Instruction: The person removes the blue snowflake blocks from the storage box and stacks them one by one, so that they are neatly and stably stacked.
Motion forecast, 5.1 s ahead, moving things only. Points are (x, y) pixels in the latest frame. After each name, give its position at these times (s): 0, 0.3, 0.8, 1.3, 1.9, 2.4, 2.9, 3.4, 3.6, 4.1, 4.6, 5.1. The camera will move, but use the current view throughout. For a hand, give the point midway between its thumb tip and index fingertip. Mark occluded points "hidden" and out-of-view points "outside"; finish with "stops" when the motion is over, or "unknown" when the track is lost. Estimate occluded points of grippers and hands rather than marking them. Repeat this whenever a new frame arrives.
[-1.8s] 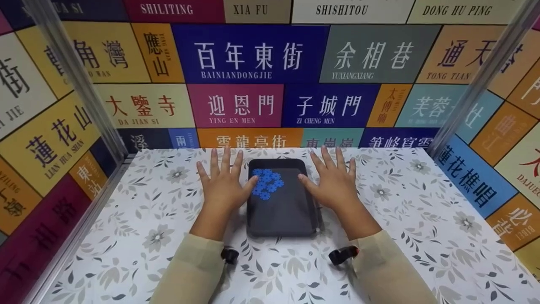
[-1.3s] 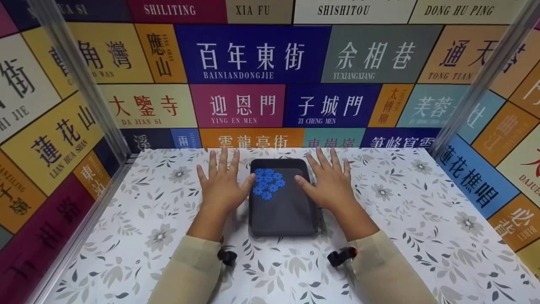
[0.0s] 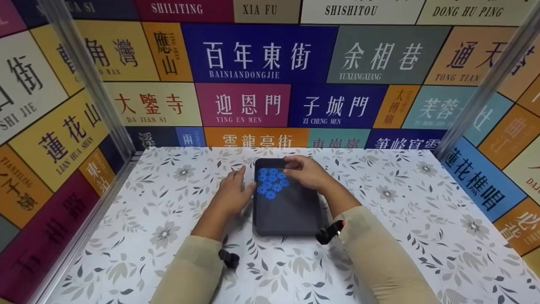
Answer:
blue snowflake block: (283, 182) (283, 182) (283, 182) (283, 182) (283, 182) (283, 183) (284, 180) (282, 175) (291, 175) (315, 175) (331, 180) (333, 186)
left hand: (255, 170) (258, 176) (261, 181) stops
right hand: (289, 162) (288, 164) (288, 170) (290, 175) (288, 179) (288, 179) (288, 177) (291, 168) (297, 168) (322, 167) (338, 173) (342, 179)

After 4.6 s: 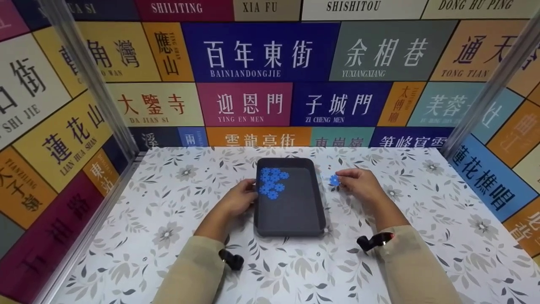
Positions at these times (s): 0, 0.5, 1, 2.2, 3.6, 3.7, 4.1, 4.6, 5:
right hand: (342, 172) (346, 179) (345, 180) (342, 177) (297, 154) (295, 154) (292, 156) (291, 161) (288, 168)

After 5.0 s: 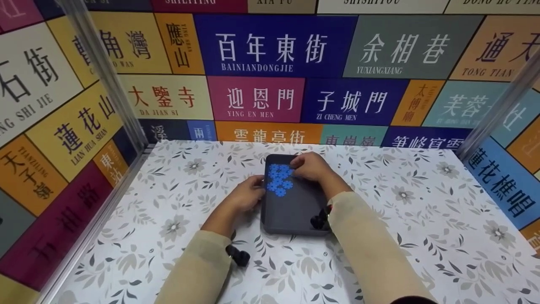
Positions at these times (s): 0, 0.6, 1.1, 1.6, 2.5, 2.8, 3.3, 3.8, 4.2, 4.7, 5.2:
blue snowflake block: (290, 171) (293, 171) (293, 170) (292, 158) (338, 162) (342, 176) (346, 184) stops
right hand: (297, 166) (298, 168) (299, 163) (300, 151) (346, 156) (351, 168) (355, 177) stops

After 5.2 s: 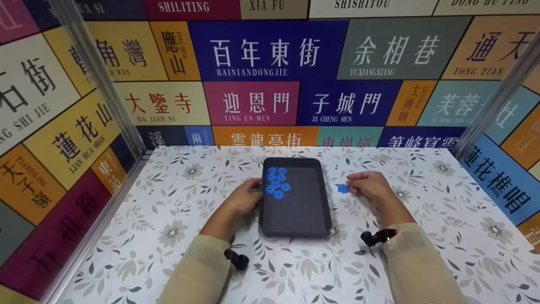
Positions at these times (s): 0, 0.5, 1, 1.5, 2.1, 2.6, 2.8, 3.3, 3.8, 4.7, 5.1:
blue snowflake block: (286, 187) (286, 187) (286, 187) (286, 187) (286, 187) (286, 187) (285, 187) (284, 186) (285, 183) (284, 168) (299, 163)
right hand: (352, 177) (346, 169) (325, 165) (308, 161) (293, 167) (290, 175) (291, 178) (291, 183) (292, 181) (291, 160) (307, 156)

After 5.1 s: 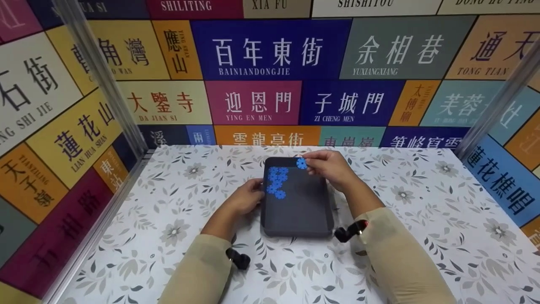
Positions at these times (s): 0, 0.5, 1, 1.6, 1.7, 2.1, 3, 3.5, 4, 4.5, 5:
blue snowflake block: (301, 163) (329, 169) (345, 180) (345, 186) stops
right hand: (309, 156) (338, 161) (353, 173) (355, 179) (355, 179) (354, 180) (354, 180) (355, 175) (335, 168) (317, 167) (298, 160)

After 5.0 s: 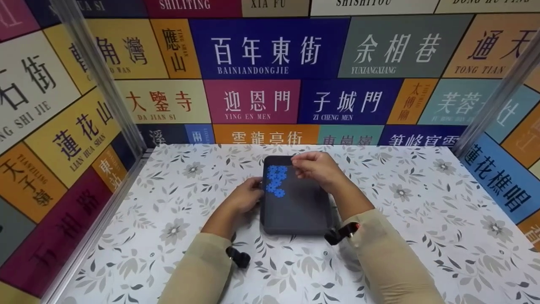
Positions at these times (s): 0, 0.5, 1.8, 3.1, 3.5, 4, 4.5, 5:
blue snowflake block: (279, 193) (279, 193) (279, 193) (282, 187) (290, 172) (319, 168) (339, 174) (344, 182)
right hand: (297, 158) (284, 165) (286, 188) (287, 178) (297, 164) (326, 161) (346, 168) (354, 175)

